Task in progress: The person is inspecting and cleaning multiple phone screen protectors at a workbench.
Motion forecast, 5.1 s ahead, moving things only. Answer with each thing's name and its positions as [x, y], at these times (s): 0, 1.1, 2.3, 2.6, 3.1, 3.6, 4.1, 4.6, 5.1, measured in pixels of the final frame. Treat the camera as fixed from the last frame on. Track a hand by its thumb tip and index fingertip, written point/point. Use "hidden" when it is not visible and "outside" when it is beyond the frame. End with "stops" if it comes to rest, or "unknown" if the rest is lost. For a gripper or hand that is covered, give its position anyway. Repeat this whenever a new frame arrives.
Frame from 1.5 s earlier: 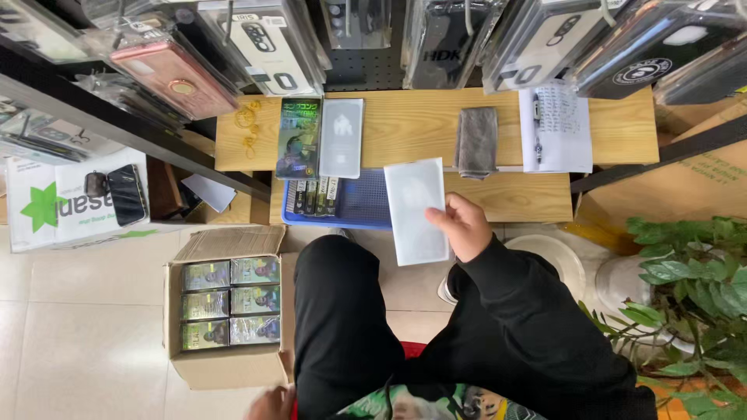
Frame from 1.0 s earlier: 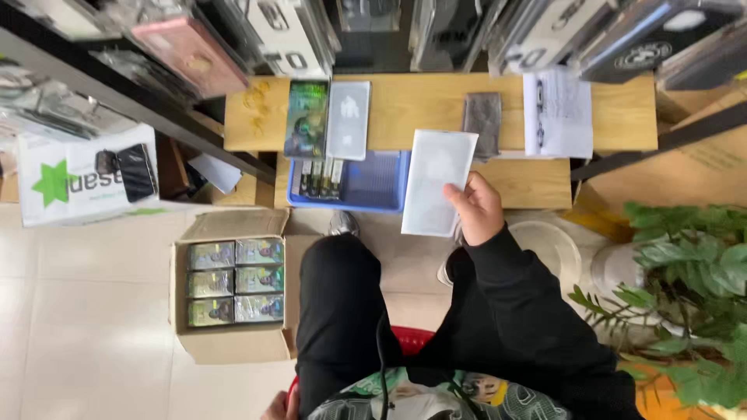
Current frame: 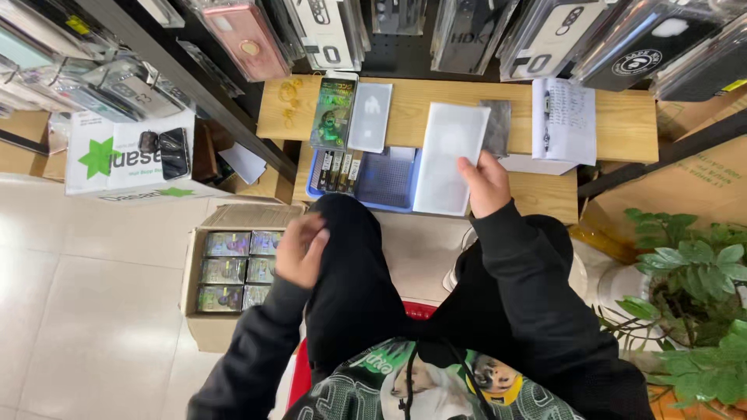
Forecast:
white translucent sleeve: [451, 159] [418, 151] [447, 218] [434, 228] [409, 184] [395, 176] [371, 127] [350, 123] [395, 140]
black gorilla-print screen protector: hidden [418, 100] [496, 149] [452, 176] [431, 180] [421, 176] [397, 152] [375, 139] [412, 171]
left hand: [326, 232]/[318, 216] [402, 120]/[445, 137] [443, 178]/[493, 208] [423, 157]/[476, 178] [410, 147]/[456, 161] [400, 154]/[435, 152] [371, 132]/[399, 124] [349, 119]/[388, 110] [398, 146]/[425, 152]
right hand: [461, 157]/[460, 155] [417, 186]/[416, 183] [550, 116]/[518, 94] [493, 135]/[463, 122] [469, 132]/[434, 127] [439, 161]/[438, 116] [408, 192]/[394, 153] [376, 224]/[363, 190] [431, 175]/[416, 139]

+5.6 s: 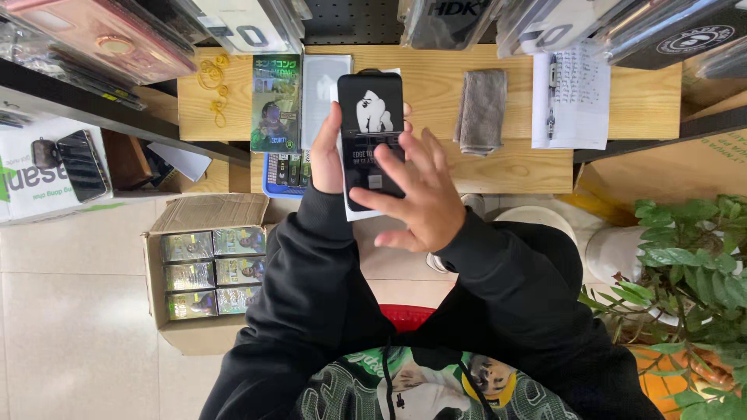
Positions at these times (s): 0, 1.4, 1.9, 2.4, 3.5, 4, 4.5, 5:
white translucent sleeve: [354, 210] [399, 126] [374, 119] [377, 166] [322, 141] [338, 159] [333, 165] [356, 159]
black gorilla-print screen protector: [373, 138] [409, 172] [406, 165] [406, 173] [353, 129] [363, 131] [354, 129] [377, 133]
left hand: [331, 102]/[390, 94] [392, 133]/[428, 119] [373, 128]/[433, 130] [377, 125]/[431, 132] [304, 95]/[328, 66] [312, 99]/[331, 64] [301, 97]/[323, 64] [339, 105]/[349, 66]
right hand: [378, 250]/[348, 200] [411, 192]/[398, 126] [447, 166]/[448, 96] [446, 194]/[439, 120] [397, 255]/[370, 201] [397, 246]/[371, 195] [413, 238]/[393, 183] [407, 252]/[373, 202]

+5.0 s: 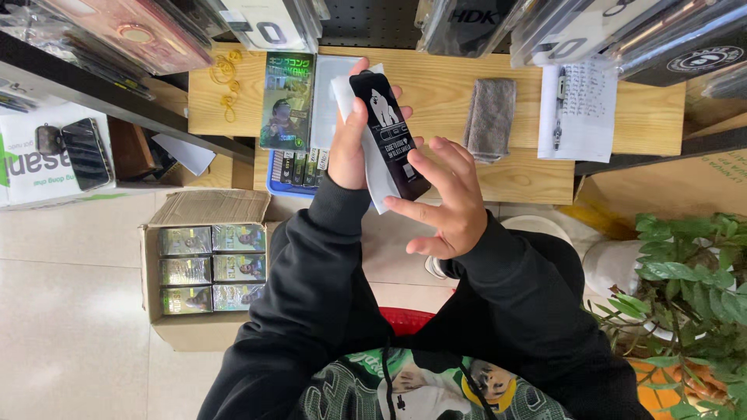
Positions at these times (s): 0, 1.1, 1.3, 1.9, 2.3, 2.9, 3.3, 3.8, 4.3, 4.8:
white translucent sleeve: [369, 157] [423, 164] [425, 160] [403, 143] [404, 142] [408, 144] [408, 143] [425, 198] [391, 182] [369, 138]
black gorilla-print screen protector: [391, 133] [421, 210] [434, 174] [478, 164] [481, 169] [475, 164] [477, 166] [496, 158] [425, 178] [406, 177]
left hand: [357, 103]/[366, 66] [454, 187]/[439, 101] [456, 194]/[430, 94] [431, 145]/[404, 78] [426, 145]/[410, 90] [428, 145]/[415, 94] [427, 143]/[413, 94] [423, 139]/[463, 136] [396, 121]/[469, 149] [368, 151]/[434, 116]
right hand: [418, 252]/[384, 201] [470, 183]/[446, 123] [472, 164]/[450, 108] [535, 132]/[469, 95] [549, 131]/[471, 103] [535, 120]/[464, 96] [538, 130]/[471, 98] [571, 113]/[520, 83] [494, 108]/[457, 89] [485, 118]/[504, 108]

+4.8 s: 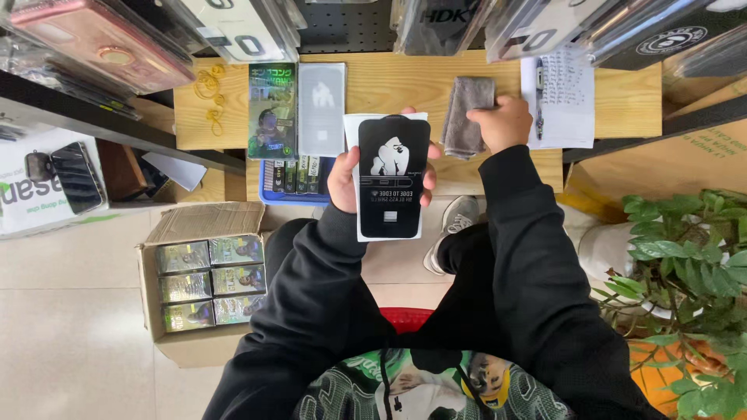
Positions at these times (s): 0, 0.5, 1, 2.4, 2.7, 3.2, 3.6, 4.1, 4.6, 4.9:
white translucent sleeve: [354, 140] [342, 124] [393, 137] [374, 127] [379, 137] [316, 109] [384, 134] [401, 140] [392, 131] [343, 109]
black gorilla-print screen protector: [392, 176] [380, 152] [410, 176] [400, 162] [405, 167] [362, 137] [410, 165] [421, 174] [412, 181] [383, 144]
gray cleaning cloth: [469, 115] [446, 137] [449, 120] [443, 146] [447, 136] [408, 183] [455, 130] [466, 121] [438, 131] [397, 175]
left hand: [353, 153]/[415, 114] [343, 115]/[411, 109] [400, 143]/[427, 126] [377, 134]/[393, 99] [388, 141]/[402, 105] [324, 116]/[361, 84] [395, 143]/[400, 101] [411, 152]/[413, 107] [392, 143]/[406, 104] [346, 124]/[368, 80]
right hand: [469, 114]/[487, 103] [436, 113]/[457, 102] [450, 125]/[454, 122] [436, 129]/[449, 132] [440, 117]/[457, 124] [396, 168]/[415, 174] [447, 111]/[459, 115] [452, 113]/[466, 109] [421, 134]/[433, 129] [384, 176]/[388, 173]

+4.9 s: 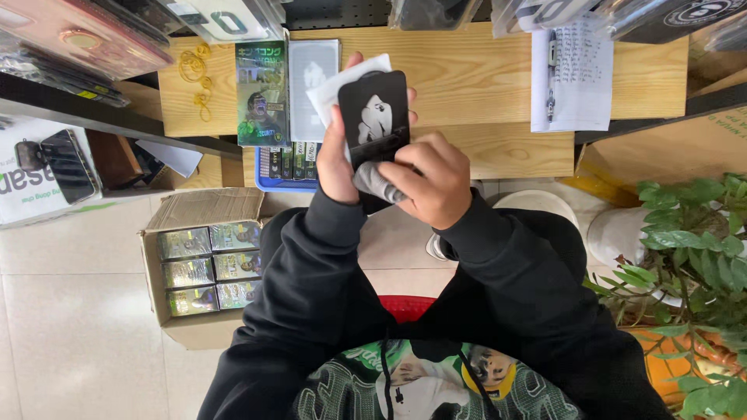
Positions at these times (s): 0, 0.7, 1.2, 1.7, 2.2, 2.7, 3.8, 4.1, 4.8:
white translucent sleeve: [331, 93] [326, 87] [360, 110] [353, 102] [278, 86] [312, 85] [355, 99] [301, 83] [295, 95]
black gorilla-print screen protector: [376, 132] [375, 137] [399, 167] [388, 96] [336, 111] [365, 121] [394, 94] [357, 107] [347, 123]
gray cleaning cloth: [377, 182] [465, 107] [415, 104] [395, 124] [360, 175] [433, 142] [393, 131] [367, 162] [468, 106]
left hand: [334, 111]/[359, 60] [332, 98]/[397, 76] [371, 116]/[396, 84] [363, 109]/[376, 64] [285, 91]/[298, 36] [321, 97]/[350, 47] [361, 107]/[388, 63] [311, 89]/[336, 43] [295, 92]/[348, 46]
right hand: [376, 168]/[381, 164] [494, 98]/[492, 75] [428, 128]/[403, 111] [400, 164]/[374, 145] [378, 207]/[356, 206] [472, 119]/[473, 105] [401, 161]/[381, 146] [385, 194]/[364, 191] [498, 68]/[492, 76]

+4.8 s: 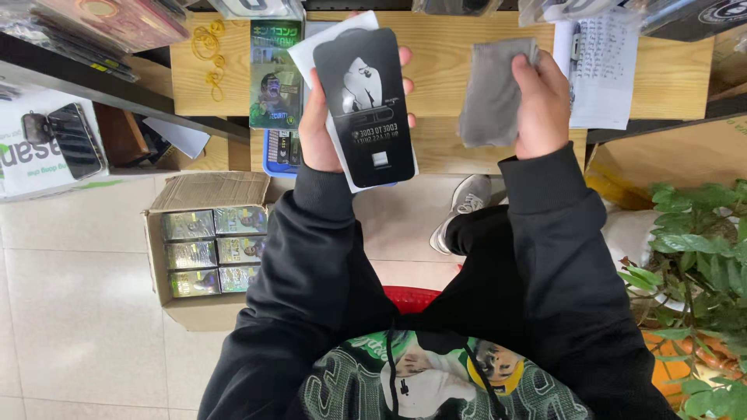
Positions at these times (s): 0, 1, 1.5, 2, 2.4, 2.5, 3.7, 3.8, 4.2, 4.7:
white translucent sleeve: [313, 76] [369, 76] [407, 112] [379, 97] [381, 101] [382, 102] [428, 138] [436, 151] [435, 152] [428, 115]
black gorilla-print screen protector: [364, 107] [408, 121] [429, 135] [497, 117] [490, 117] [490, 117] [561, 68] [555, 69] [544, 83] [513, 116]
gray cleaning cloth: [496, 93] [529, 38] stops
left hand: [314, 72]/[370, 28] [374, 84]/[417, 75] [401, 96]/[401, 47] [363, 75]/[388, 72] [369, 78]/[385, 70] [369, 78]/[387, 71] [433, 134]/[404, 141] [443, 151]/[433, 153] [443, 158]/[426, 158] [424, 118]/[412, 120]
right hand: [519, 59]/[513, 68] [464, 82]/[455, 89] [431, 120]/[467, 40] [544, 102]/[475, 46] [552, 91]/[450, 61] [553, 81]/[441, 58] [623, 56]/[580, 6] [617, 54]/[572, 6] [604, 69]/[523, 29] [533, 107]/[508, 33]

